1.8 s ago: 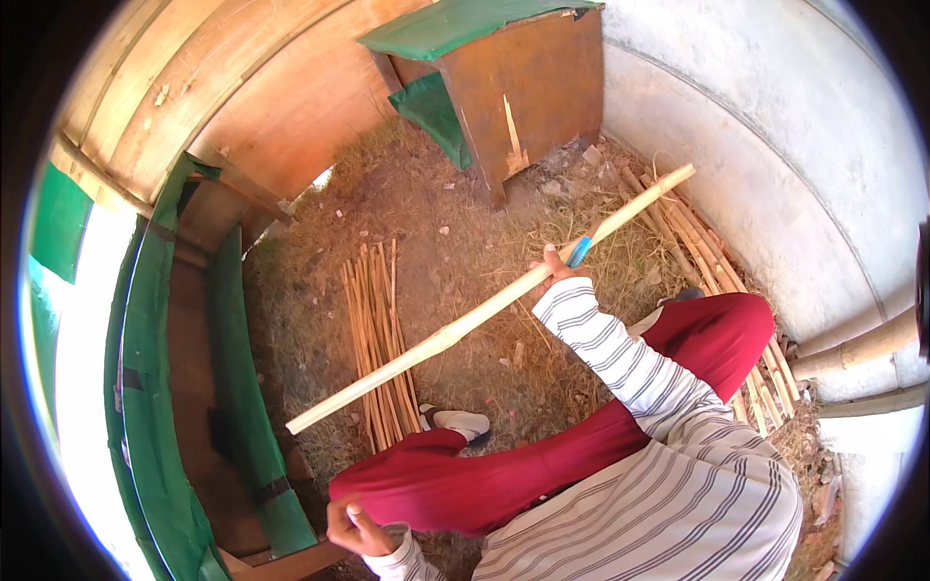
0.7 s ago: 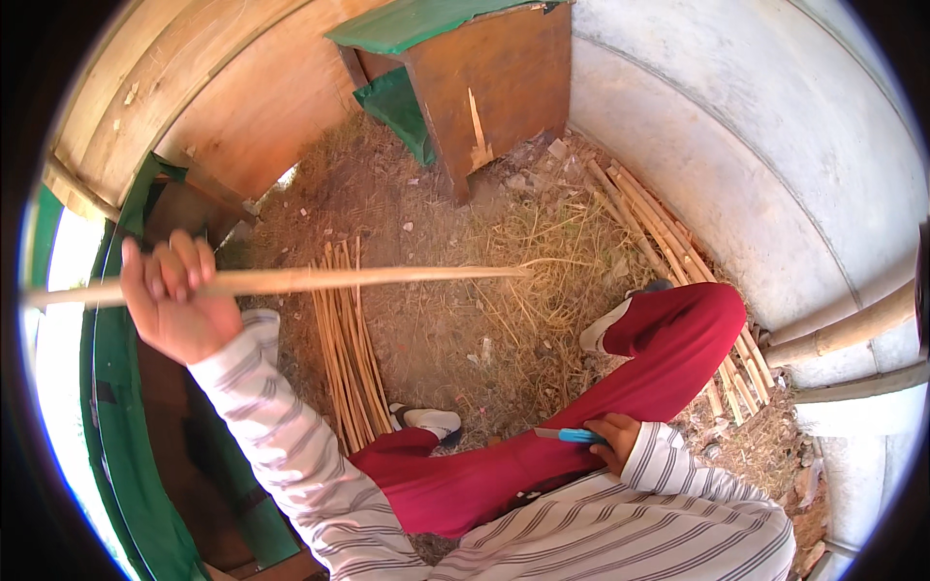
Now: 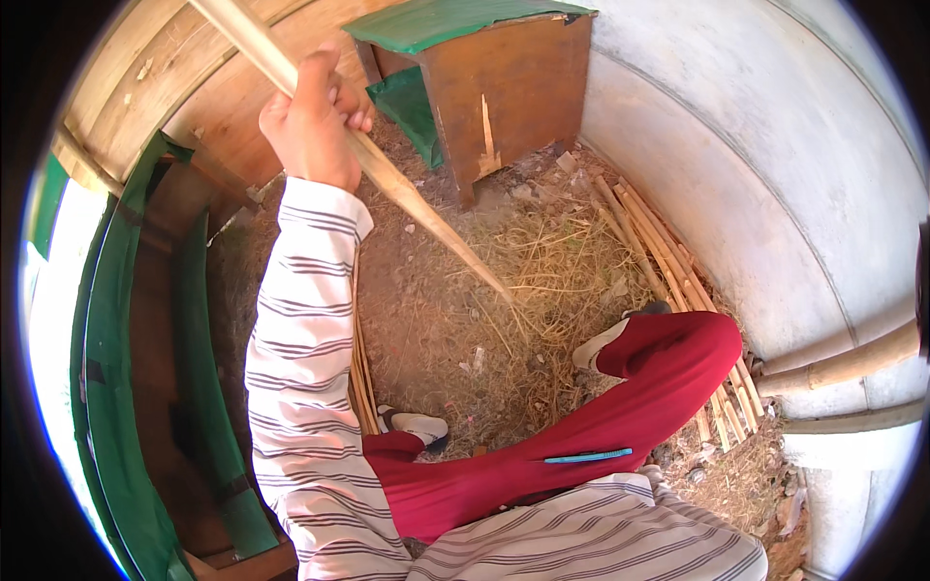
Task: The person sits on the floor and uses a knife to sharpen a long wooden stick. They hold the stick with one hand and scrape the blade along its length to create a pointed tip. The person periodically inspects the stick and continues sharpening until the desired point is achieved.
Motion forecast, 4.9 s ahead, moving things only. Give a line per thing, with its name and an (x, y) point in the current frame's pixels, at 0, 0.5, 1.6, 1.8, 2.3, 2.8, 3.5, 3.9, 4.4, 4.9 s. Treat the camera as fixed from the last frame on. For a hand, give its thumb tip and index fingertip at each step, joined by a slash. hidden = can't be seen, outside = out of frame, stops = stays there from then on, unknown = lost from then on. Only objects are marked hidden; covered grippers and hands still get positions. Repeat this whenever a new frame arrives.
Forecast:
long bamboo stick: (389, 180) (416, 169) (433, 156) (428, 163) (446, 148) (445, 156) (422, 168) (430, 171) (414, 165) (444, 174)
dark-bladed machete: hidden hidden hidden (581, 385) (545, 292) (516, 285) (549, 251) (522, 295) (527, 299) (525, 280)
left hand: (333, 45)/(320, 99) (378, 26)/(373, 63) (387, 17)/(397, 59) (404, 25)/(398, 54) (391, 1)/(410, 42) (363, 12)/(392, 62) (334, 31)/(366, 73) (351, 26)/(380, 77) (329, 54)/(369, 68) (381, 22)/(395, 40)
right hand: (655, 444)/(654, 447) (637, 424)/(636, 427) (623, 420)/(623, 426) (618, 418)/(619, 424) (572, 334)/(577, 340) (542, 321)/(554, 328) (551, 309)/(557, 322) (542, 326)/(551, 337) (548, 339)/(556, 344) (550, 321)/(562, 335)

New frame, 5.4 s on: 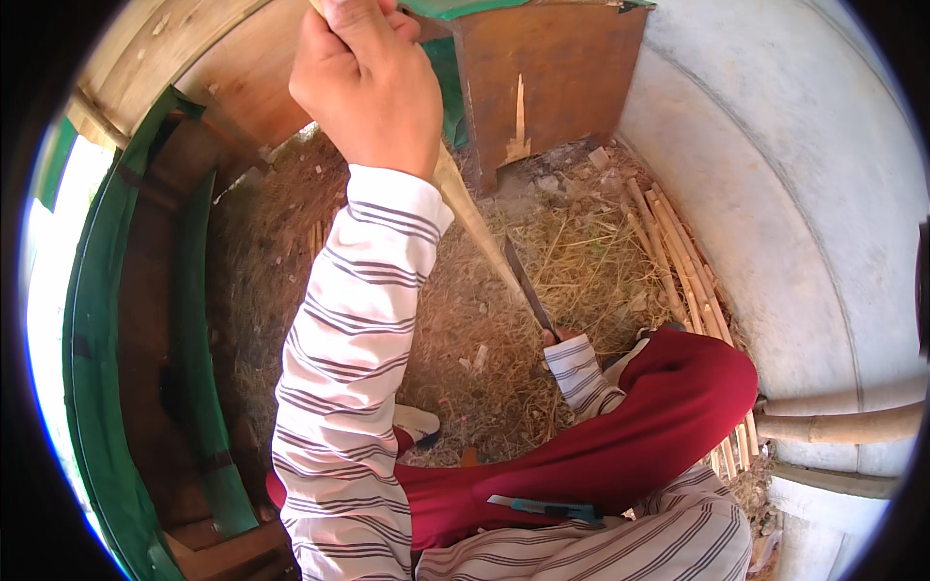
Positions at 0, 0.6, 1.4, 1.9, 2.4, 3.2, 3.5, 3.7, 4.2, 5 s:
long bamboo stick: (450, 183) (425, 194) (432, 199) (443, 155) (454, 161) (448, 184) (454, 174) (436, 189) (421, 196) (481, 179)
dark-bladed machete: (529, 288) (518, 293) (541, 325) (556, 294) (547, 291) (569, 265) (528, 291) (527, 267) (530, 293) (552, 306)
left hand: outside/(389, 15) (312, 6)/(361, 30) (311, 4)/(347, 29) outside/(366, 19) (397, 4)/(379, 36) outside/(339, 67) (358, 3)/(339, 69) (352, 17)/(324, 89) (331, 34)/(309, 104) outside/(373, 56)
right hand: (544, 333)/(554, 349) (538, 338)/(546, 352) (559, 343)/(564, 354) (570, 345)/(571, 353) (565, 336)/(573, 351) (555, 331)/(563, 344) (544, 342)/(554, 352) (551, 314)/(558, 328) (554, 331)/(563, 338) (566, 329)/(568, 344)

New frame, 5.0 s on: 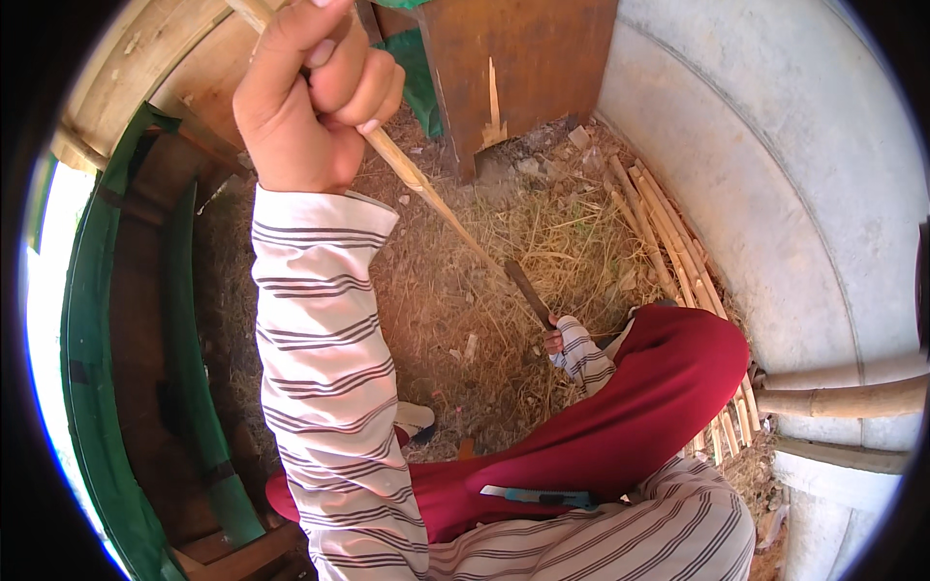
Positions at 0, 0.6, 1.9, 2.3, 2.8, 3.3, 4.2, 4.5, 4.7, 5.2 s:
long bamboo stick: (413, 179) (389, 191) (416, 183) (407, 190) (401, 189) (422, 183) (443, 179) (428, 192) (413, 191) (438, 177)
dark-bladed machete: (530, 295) (529, 295) (492, 277) (504, 300) (496, 266) (499, 278) (516, 285) (488, 273) (494, 243) (508, 254)
left hand: (301, 2)/(289, 71) (272, 25)/(268, 82) (310, 12)/(293, 79) (284, 17)/(264, 92) (275, 38)/(253, 105) (308, 31)/(274, 90) (299, 25)/(268, 98) (336, 33)/(276, 108) (337, 37)/(278, 108) outside/(303, 90)
right hand: (548, 317)/(551, 332) (547, 331)/(545, 342) (526, 316)/(530, 327) (527, 325)/(528, 327) (523, 321)/(527, 334) (529, 316)/(531, 321) (520, 311)/(523, 319) (516, 313)/(521, 323) (524, 308)/(526, 317) (536, 305)/(540, 309)

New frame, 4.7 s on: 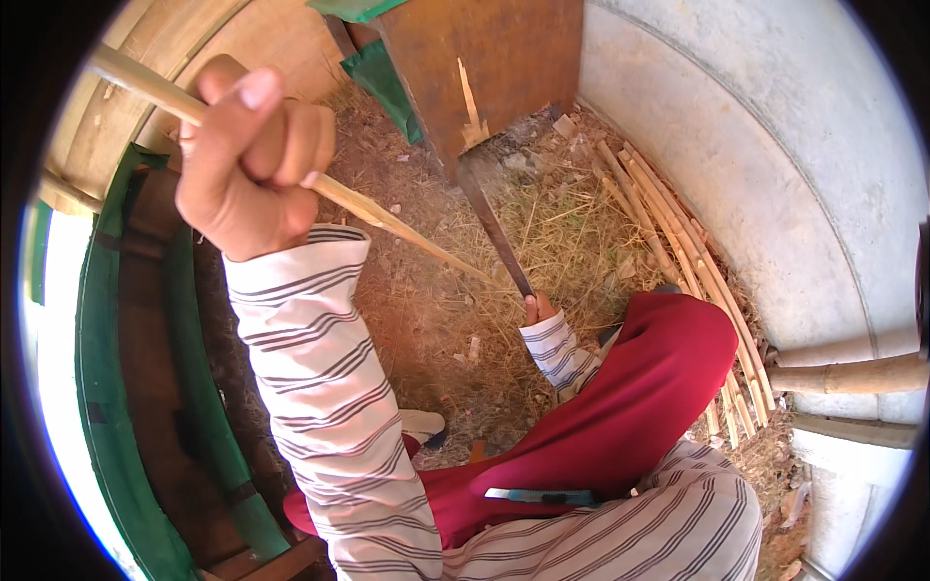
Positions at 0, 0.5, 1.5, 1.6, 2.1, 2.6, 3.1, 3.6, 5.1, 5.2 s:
long bamboo stick: (369, 211) (386, 196) (385, 197) (373, 211) (387, 193) (390, 214) (387, 200) (381, 196) stops
dark-bladed machete: (497, 237) (513, 247) (524, 267) (509, 252) (494, 244) (488, 234) (516, 246) (524, 230) (472, 224) (472, 234)
left hand: (266, 66)/(226, 146) (266, 22)/(243, 127) (226, 59)/(223, 144) (218, 70)/(222, 150) (250, 34)/(246, 126) (276, 102)/(270, 180) (236, 32)/(220, 131) (232, 39)/(234, 120) (232, 49)/(227, 128) (238, 55)/(230, 131)
right hand: (530, 302)/(534, 310) (543, 298)/(548, 301) (543, 315)/(542, 317) (535, 306)/(535, 310) (533, 293)/(539, 300) (532, 282)/(537, 293) (555, 298)/(559, 304) (530, 296)/(535, 300) (517, 292)/(526, 300) (517, 298)/(527, 305)

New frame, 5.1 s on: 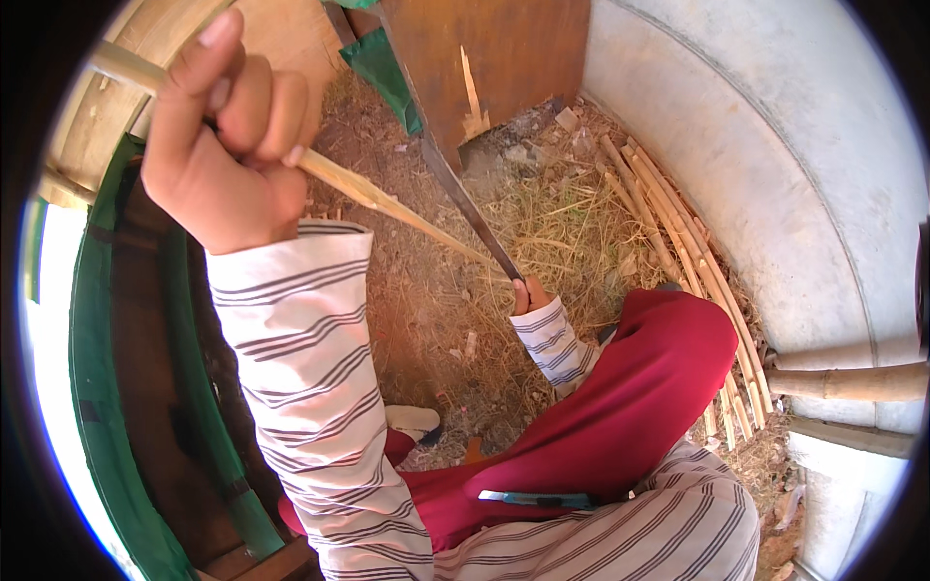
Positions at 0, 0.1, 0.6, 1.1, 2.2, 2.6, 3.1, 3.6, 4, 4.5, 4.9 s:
long bamboo stick: (366, 193) (373, 192) (372, 195) (374, 185) (371, 194) (382, 180) (382, 180) (407, 169) (373, 180) (373, 188) (348, 201)
dark-bladed machete: (472, 216) (472, 226) (453, 225) (453, 219) (465, 230) (499, 262) (499, 268) (518, 270) (502, 278) (518, 278) (507, 284)
left hand: (213, 22)/(204, 109) (219, 28)/(207, 113) (234, 10)/(210, 115) (243, 4)/(220, 88) (235, 11)/(216, 101) outside/(227, 93) outside/(239, 76) outside/(226, 78) outside/(232, 78) outside/(226, 99) (209, 46)/(197, 129)
right hand: (517, 287)/(526, 295) (517, 293)/(527, 301) (509, 294)/(521, 297) (513, 282)/(523, 290) (513, 285)/(521, 287) (531, 300)/(539, 306) (534, 299)/(538, 307) (538, 306)/(544, 312) (526, 301)/(534, 315) (541, 313)/(546, 328) (541, 324)/(548, 336)

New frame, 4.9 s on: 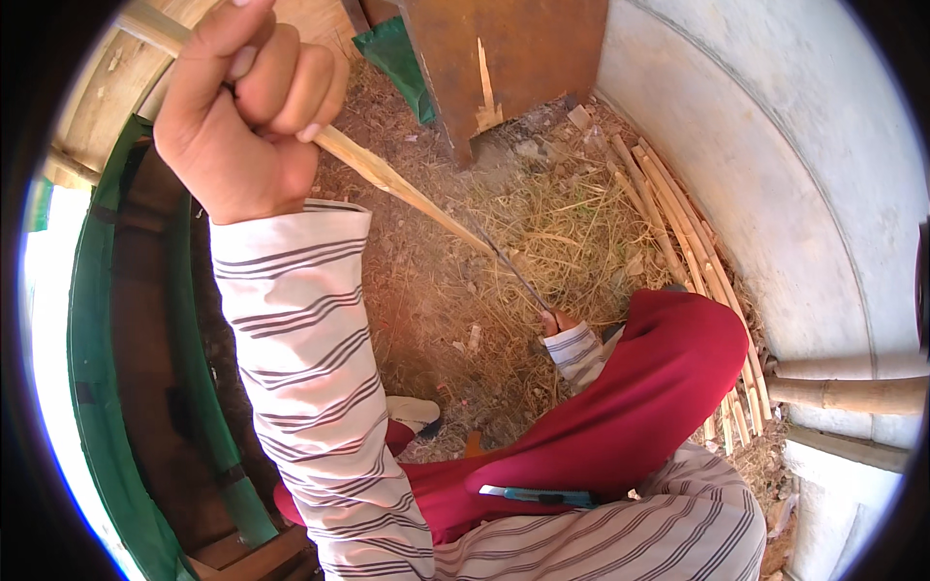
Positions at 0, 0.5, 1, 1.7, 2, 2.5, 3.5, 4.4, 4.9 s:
long bamboo stick: (378, 173) (387, 159) (369, 164) (359, 214) (356, 218) (365, 186) (456, 163) (353, 109) (163, 231)
dark-bladed machete: (517, 276) (522, 272) (538, 283) (542, 288) (543, 285) (538, 280) (526, 221) (570, 336) hidden
left hand: outside/(218, 85) outside/(228, 68) outside/(228, 68) (146, 174)/(167, 203) (134, 189)/(164, 207) (173, 69)/(181, 137) outside outside unknown
right hand: (549, 318)/(555, 331) (550, 326)/(556, 339) (557, 321)/(562, 337) (553, 325)/(558, 336) (554, 324)/(558, 335) (554, 315)/(559, 325) (548, 296)/(553, 306) (584, 323)/(590, 339) (596, 320)/(601, 338)

